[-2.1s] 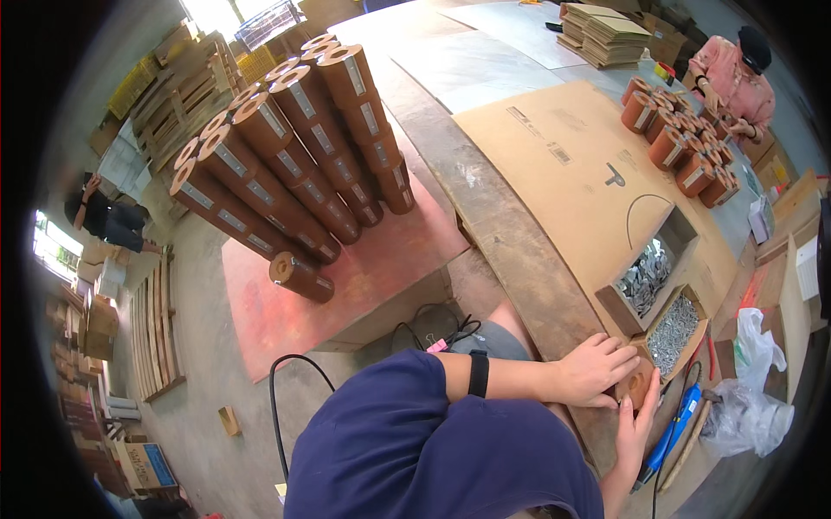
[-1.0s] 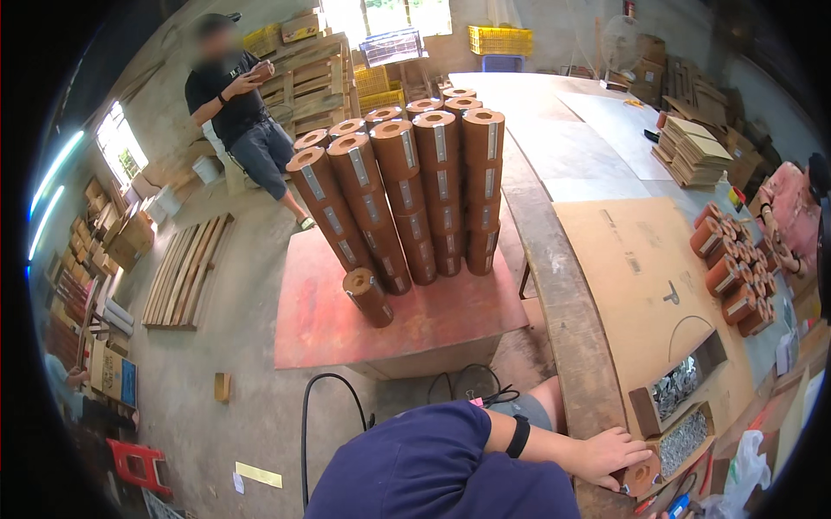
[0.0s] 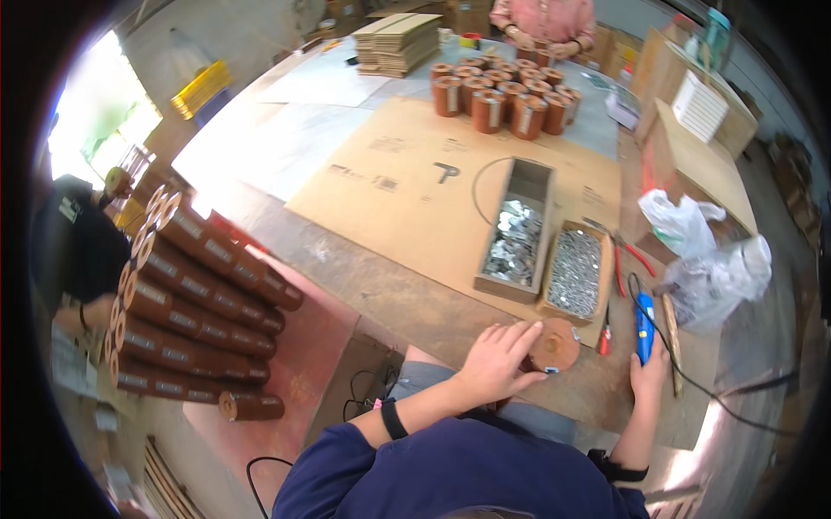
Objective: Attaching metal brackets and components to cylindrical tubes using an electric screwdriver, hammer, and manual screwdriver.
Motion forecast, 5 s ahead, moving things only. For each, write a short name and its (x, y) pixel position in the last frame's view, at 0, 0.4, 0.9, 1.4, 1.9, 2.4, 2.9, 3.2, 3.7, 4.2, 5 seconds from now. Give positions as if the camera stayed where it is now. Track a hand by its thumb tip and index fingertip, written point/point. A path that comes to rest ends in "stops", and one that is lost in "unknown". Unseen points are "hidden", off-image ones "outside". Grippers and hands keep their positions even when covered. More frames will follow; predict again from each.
left hand: (540, 379)/(540, 325) (525, 278)/(524, 261) (516, 272)/(518, 261) (522, 261)/(524, 258) (524, 252)/(524, 250) (534, 252)/(538, 244) (535, 268)/(536, 258) (535, 275)/(540, 267) (532, 269)/(535, 260) stops

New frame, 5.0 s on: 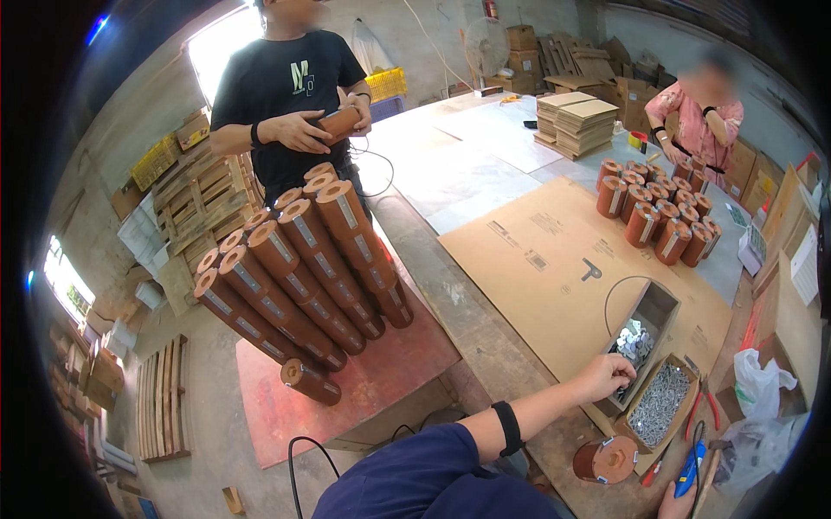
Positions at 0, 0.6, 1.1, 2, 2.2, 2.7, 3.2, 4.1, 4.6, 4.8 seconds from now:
small metal bracket: hidden hidden hidden hidden hidden hidden hidden (621, 371) (618, 447) (601, 473)
left hand: (626, 383)/(632, 377) (624, 378)/(633, 374) (624, 377)/(628, 374) (624, 377)/(628, 373) (624, 377)/(628, 375) (623, 378)/(626, 375) (622, 379)/(625, 376) (619, 374)/(624, 368) (619, 443)/(623, 446) (604, 473)/(615, 471)

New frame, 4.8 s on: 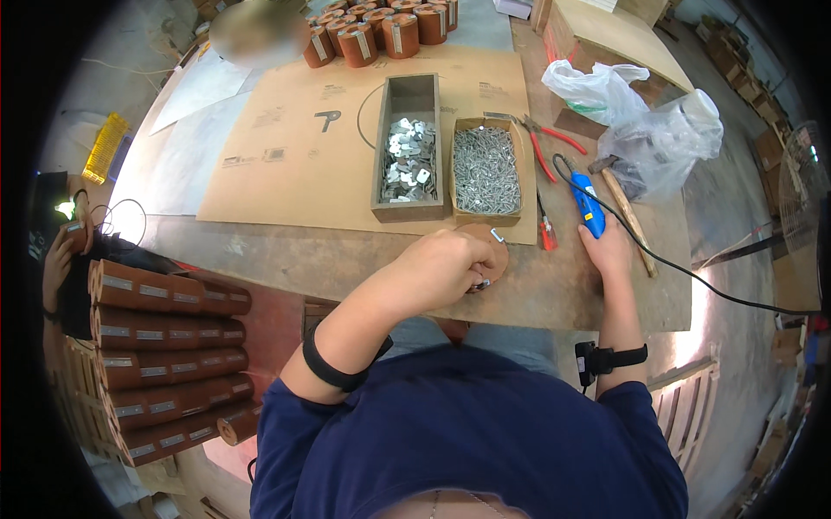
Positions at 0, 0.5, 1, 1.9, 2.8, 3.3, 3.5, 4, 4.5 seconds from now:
left hand: (481, 278)/(490, 267) (477, 281)/(481, 255) (469, 295)/(474, 263) (473, 318)/(472, 314) (484, 328)/(479, 319) (480, 317)/(474, 308) (483, 316)/(478, 309) (476, 283)/(480, 270) (476, 294)/(471, 264)

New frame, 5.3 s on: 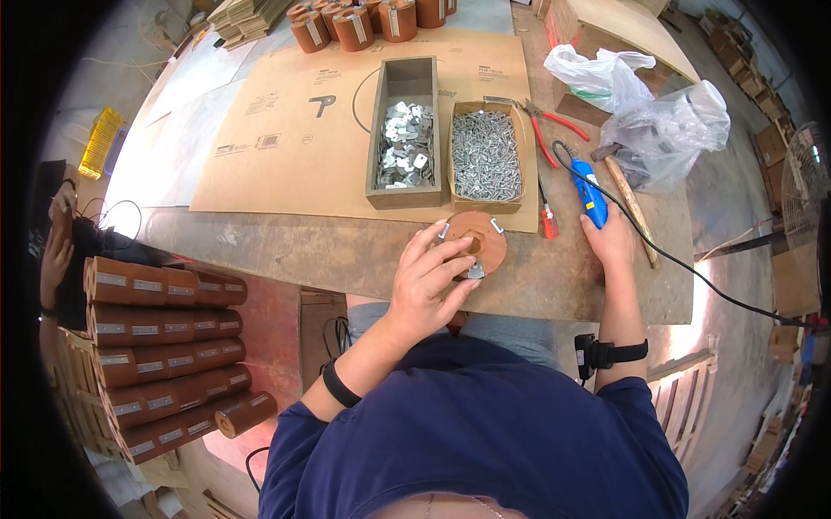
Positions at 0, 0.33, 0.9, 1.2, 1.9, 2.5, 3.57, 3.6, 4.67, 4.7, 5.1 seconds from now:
blue electric screwdriver: (590, 195) (590, 195) (587, 197) (589, 197) (585, 194) (677, 190) (688, 252) (689, 249) (631, 167) (630, 166) (607, 165)
small silver screw: hidden hidden hidden hidden hidden (486, 222) (488, 283) (486, 281) (465, 278) stops
left hand: (469, 283)/(470, 260) (469, 283)/(469, 260) (422, 159)/(424, 142) (457, 160)/(457, 146) (484, 164)/(480, 163) (475, 226)/(479, 215) (480, 288)/(484, 286) (480, 287)/(483, 285) (464, 284)/(481, 258) stops
right hand: (586, 218)/(608, 211) (585, 218)/(608, 211) (583, 220)/(604, 213) (585, 220)/(606, 212) (580, 220)/(603, 212) (668, 179)/(663, 142) (696, 265)/(697, 172) (695, 262)/(694, 168) (510, 211)/(560, 123) (508, 211)/(559, 123) (485, 215)/(505, 196)

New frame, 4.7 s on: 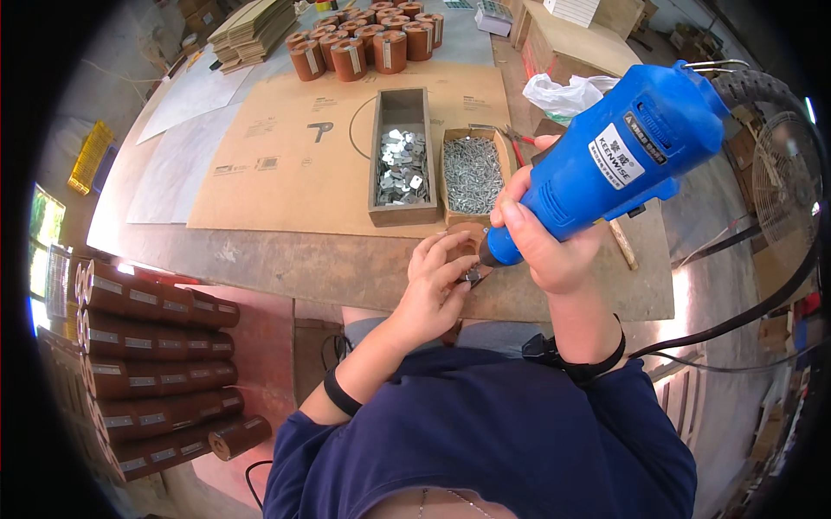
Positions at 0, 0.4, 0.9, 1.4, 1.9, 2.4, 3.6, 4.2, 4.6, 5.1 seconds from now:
blue electric screwdriver: (597, 162) (580, 163) (543, 144) (529, 135) (533, 142) (627, 194) (598, 250) stops
small metal bracket: (471, 276) (473, 276) (473, 275) (473, 275) (470, 275) (465, 274) (442, 247) (440, 241) stops
left hand: (462, 288)/(476, 262) (467, 290)/(475, 263) (478, 285)/(471, 253) (479, 284)/(469, 260) (478, 283)/(468, 261) (473, 283)/(467, 258) (471, 288)/(460, 260) (418, 188)/(415, 176) (416, 187)/(412, 179) (455, 249)/(458, 238)
right hand: (506, 205)/(541, 135) (487, 210)/(503, 193) (469, 205)/(491, 156) (457, 207)/(476, 154) (464, 204)/(480, 152) (612, 181)/(616, 161) (600, 229)/(595, 234) (597, 229)/(593, 234) unknown

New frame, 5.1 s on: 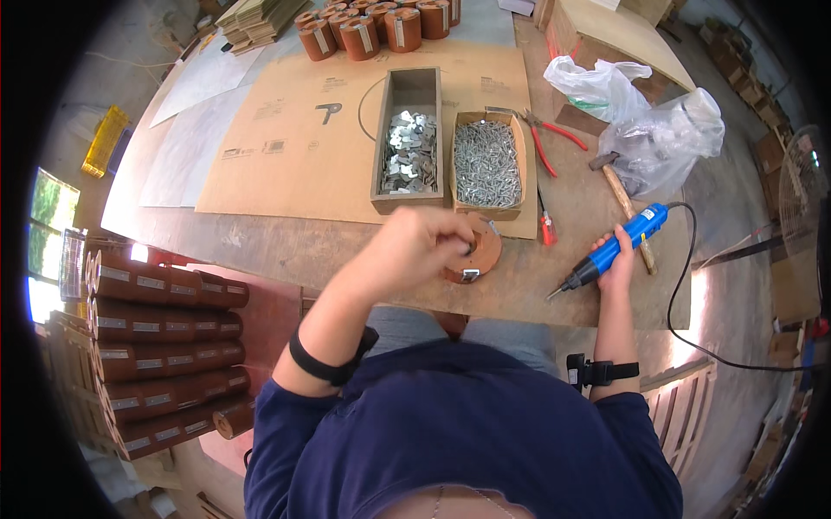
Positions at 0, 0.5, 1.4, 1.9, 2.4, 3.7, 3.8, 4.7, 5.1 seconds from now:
blue electric screwdriver: (615, 247) (617, 246) (616, 246) (615, 247) (615, 246) (655, 257) (658, 259) (651, 206) (613, 176)
small metal bracket: (467, 247) (470, 268) stops
left hand: (459, 245)/(463, 234) (466, 276)/(469, 252) (468, 281)/(466, 257) (495, 182)/(491, 156) (486, 184)/(481, 178) (445, 261)/(452, 256) (446, 265)/(453, 257) (471, 274)/(477, 255) (462, 284)/(476, 254)

